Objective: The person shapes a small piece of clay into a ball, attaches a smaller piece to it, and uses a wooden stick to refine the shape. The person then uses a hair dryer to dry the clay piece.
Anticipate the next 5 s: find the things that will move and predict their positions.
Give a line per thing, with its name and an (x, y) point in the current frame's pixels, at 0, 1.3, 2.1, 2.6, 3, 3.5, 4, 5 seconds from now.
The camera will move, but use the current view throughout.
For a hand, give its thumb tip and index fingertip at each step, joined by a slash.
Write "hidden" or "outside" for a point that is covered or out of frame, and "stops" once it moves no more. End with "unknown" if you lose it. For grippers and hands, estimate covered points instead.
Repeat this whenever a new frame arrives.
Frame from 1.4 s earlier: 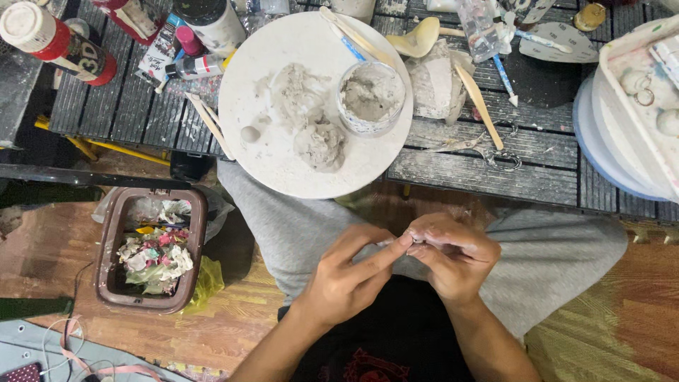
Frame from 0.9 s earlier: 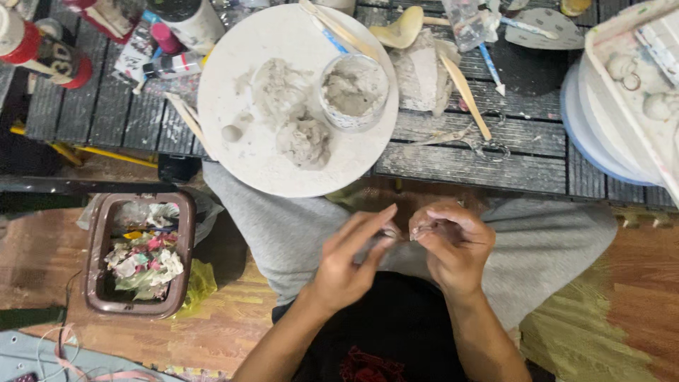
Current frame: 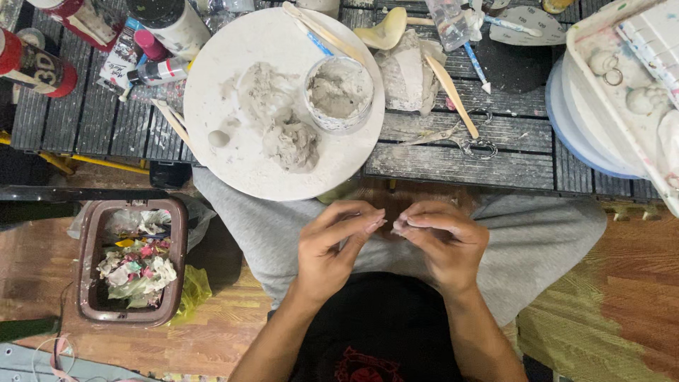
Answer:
tiny gray clay pellet: hidden (408, 233) (414, 223) (397, 240) (396, 245) (392, 270) (395, 272) (398, 271)
tiny gray clay pellet: (381, 221) (373, 233) hidden hidden (367, 247) (370, 271) stops
left hand: (373, 226)/(380, 211) (378, 240)/(376, 224) (370, 234)/(378, 218) (365, 240)/(372, 236) (373, 255)/(370, 233) (376, 286)/(359, 266) (374, 290)/(367, 275) (373, 281)/(339, 274)
right hand: (407, 228)/(412, 220) (411, 233)/(413, 224) (416, 227)/(411, 216) (404, 240)/(408, 232) (401, 251)/(405, 238) (396, 273)/(442, 214) (398, 276)/(429, 222) (396, 279)/(433, 222)

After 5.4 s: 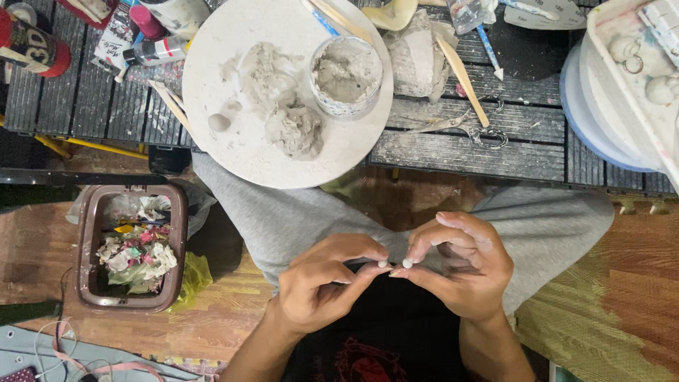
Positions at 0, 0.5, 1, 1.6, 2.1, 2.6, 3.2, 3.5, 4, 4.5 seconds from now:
tiny gray clay pellet: (407, 263) (398, 239) (303, 138) (295, 128) (310, 128) (311, 122) (342, 121) hidden hidden hidden
tiny gray clay pellet: (382, 263) (366, 247) (312, 223) (316, 225) (318, 226) (321, 226) (321, 226) hidden hidden hidden
left hand: (378, 272)/(347, 267) (367, 259)/(359, 248) (320, 227)/(313, 211) (324, 231)/(317, 214) (327, 232)/(320, 216) (329, 232)/(323, 216) (326, 232)/(323, 218) (335, 231)/(332, 219) (349, 240)/(343, 224) (342, 226)/(346, 205)
right hand: (400, 272)/(442, 210) (406, 247)/(412, 230) (305, 143)/(312, 116) (297, 132)/(296, 97) (309, 130)/(304, 96) (311, 127)/(309, 87) (341, 129)/(341, 96) (414, 159)/(400, 146) (430, 198)/(430, 192) (406, 195)/(401, 180)

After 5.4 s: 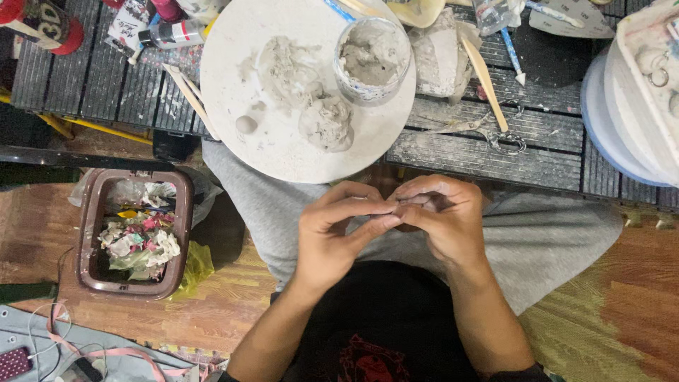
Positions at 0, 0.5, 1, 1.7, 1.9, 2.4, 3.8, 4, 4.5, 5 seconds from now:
smooth gray clay ball: (245, 124) (245, 124) (245, 124) (245, 124) (245, 124) (245, 124) (249, 123) (266, 166) (343, 231) (357, 241)
tiny gray clay pellet: hidden hidden hidden (412, 211) hidden hidden hidden hidden (372, 230) (372, 234)
left hand: (394, 223)/(391, 203) (388, 219)/(388, 208) (374, 223)/(365, 207) (357, 214)/(356, 203) (354, 207)/(358, 202) (329, 202)/(331, 191) (263, 138)/(248, 111) (283, 178)/(263, 147) (341, 248)/(345, 214) (352, 253)/(353, 224)
right hand: (398, 210)/(404, 194) (400, 206)/(399, 194) (424, 204)/(413, 201) (418, 221)/(418, 209) (408, 212)/(413, 200) (389, 195)/(387, 188) (371, 207)/(367, 190) (374, 213)/(372, 198) (373, 239)/(378, 223) (375, 243)/(381, 226)

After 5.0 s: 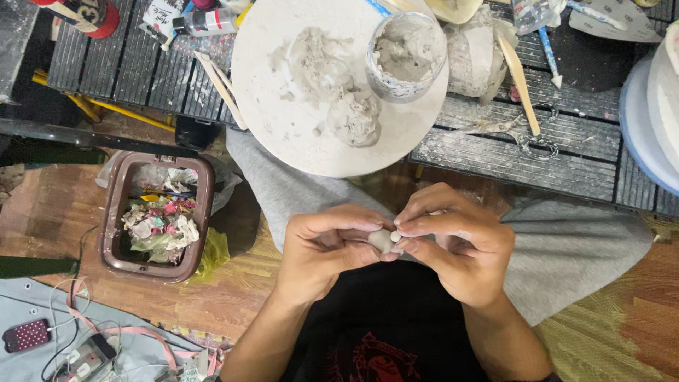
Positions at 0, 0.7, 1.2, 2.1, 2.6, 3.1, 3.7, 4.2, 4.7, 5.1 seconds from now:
smooth gray clay ball: (381, 241) (389, 297) (396, 309) (399, 315) (399, 317) (404, 315) (404, 317) (421, 317) (427, 327) (427, 328)
tiny gray clay pellet: (396, 236) (433, 274) (438, 281) (439, 280) (439, 281) (436, 292) (437, 291) (451, 325) (433, 326) (431, 326)
left hand: (374, 253)/(377, 223) (379, 314)/(376, 303) (387, 325)/(378, 303) (392, 332)/(388, 317) (391, 337)/(386, 311) (396, 335)/(389, 310) (393, 335)/(389, 312) (407, 334)/(412, 341) (412, 346)/(412, 347) (414, 344)/(413, 346)
right hand: (398, 245)/(406, 227) (443, 281)/(443, 270) (450, 287)/(446, 270) (451, 284)/(447, 268) (451, 285)/(446, 270) (444, 300)/(449, 280) (445, 300)/(450, 282) (483, 355)/(505, 351) (482, 381)/(488, 374) outside/(483, 374)

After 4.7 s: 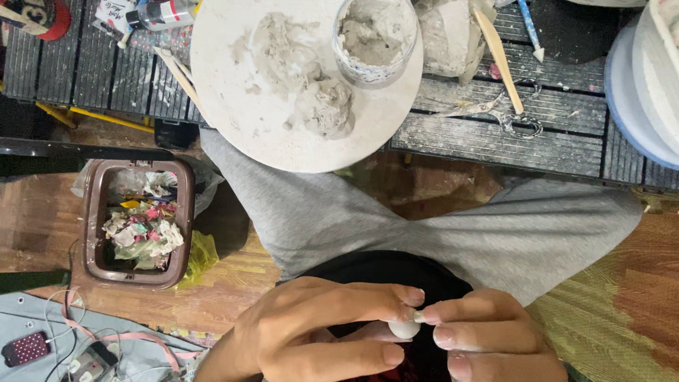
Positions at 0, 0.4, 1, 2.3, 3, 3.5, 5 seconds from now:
smooth gray clay ball: (404, 324) (405, 324) (404, 323) (380, 233) (385, 244) (390, 238) (393, 252)
tiny gray clay pellet: (418, 316) (416, 317) (417, 316) hidden (408, 241) (407, 232) (412, 247)
left hand: (393, 341)/(389, 345) (395, 339)/(391, 344) (396, 340)/(393, 338) (373, 248)/(381, 213) (370, 245)/(392, 223) (370, 237)/(383, 220) (393, 274)/(390, 235)
right hand: (469, 370)/(475, 362) (469, 378)/(470, 363) (455, 368)/(464, 360) (446, 245)/(446, 229) (410, 259)/(417, 240) (410, 244)/(419, 228) (421, 258)/(433, 243)

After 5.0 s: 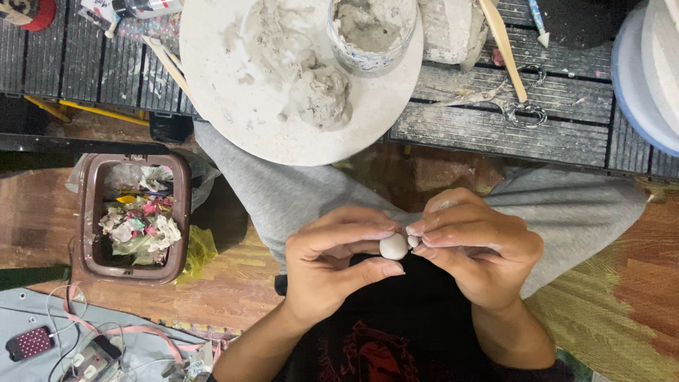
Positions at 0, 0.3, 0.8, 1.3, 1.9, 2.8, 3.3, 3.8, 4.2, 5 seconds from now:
smooth gray clay ball: (394, 246) (395, 248) (380, 241) (386, 267) (389, 270) (390, 264) (389, 266) (378, 241) (370, 218) (374, 226)
tiny gray clay pellet: (413, 241) (414, 243) (413, 247) (407, 258) (404, 261) (407, 265) (404, 274) (383, 252) (372, 224) (375, 232)
left hand: (393, 268)/(390, 229) (397, 269)/(389, 231) (395, 261)/(380, 232) (389, 289)/(355, 247) (393, 287)/(380, 264) (394, 292)/(378, 263) (389, 284)/(376, 262) (366, 270)/(366, 236) (358, 224)/(360, 209) (362, 236)/(370, 219)
right hand: (422, 252)/(434, 236) (423, 254)/(435, 238) (418, 254)/(430, 243) (414, 268)/(424, 254) (409, 275)/(413, 256) (413, 279)/(423, 262) (411, 286)/(429, 266) (391, 265)/(409, 255) (459, 173)/(467, 170) (478, 178)/(489, 154)

